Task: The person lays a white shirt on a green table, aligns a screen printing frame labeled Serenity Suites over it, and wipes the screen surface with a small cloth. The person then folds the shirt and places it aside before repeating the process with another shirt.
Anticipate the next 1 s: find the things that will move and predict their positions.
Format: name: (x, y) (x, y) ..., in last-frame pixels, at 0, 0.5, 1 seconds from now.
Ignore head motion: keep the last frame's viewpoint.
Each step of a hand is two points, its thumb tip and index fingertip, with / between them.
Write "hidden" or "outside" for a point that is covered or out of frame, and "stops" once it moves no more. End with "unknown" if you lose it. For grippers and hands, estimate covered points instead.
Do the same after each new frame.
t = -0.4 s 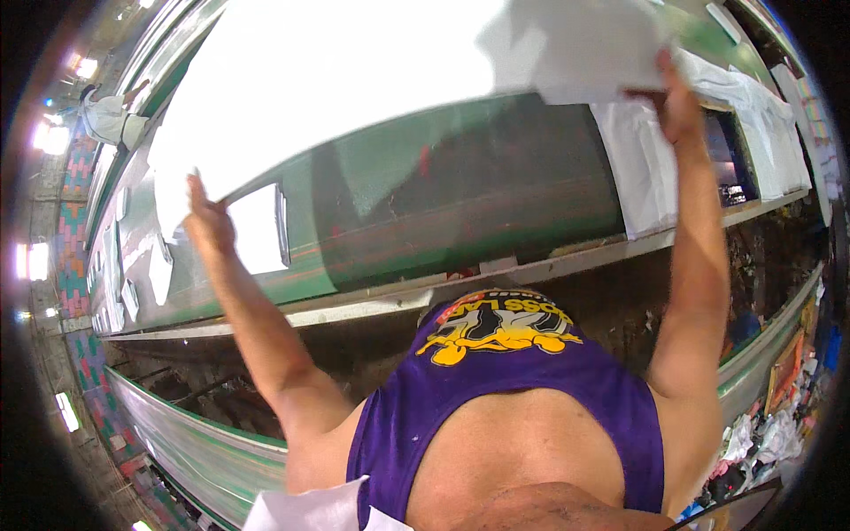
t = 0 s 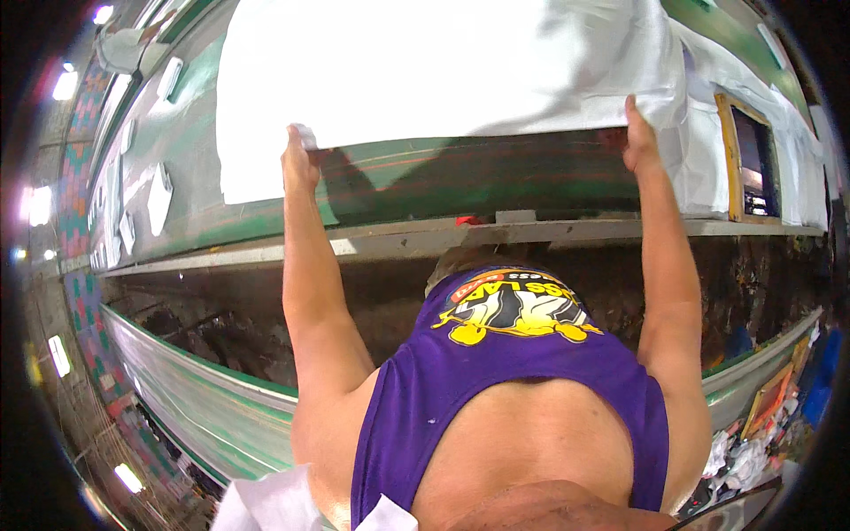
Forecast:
white shirt: (458, 69) (444, 68) (485, 91)
left hand: (288, 127)/(305, 126) (438, 133)/(420, 115) (492, 206)/(488, 183)
right hand: (630, 91)/(610, 99) (620, 48)/(593, 53) (553, 181)/(555, 180)

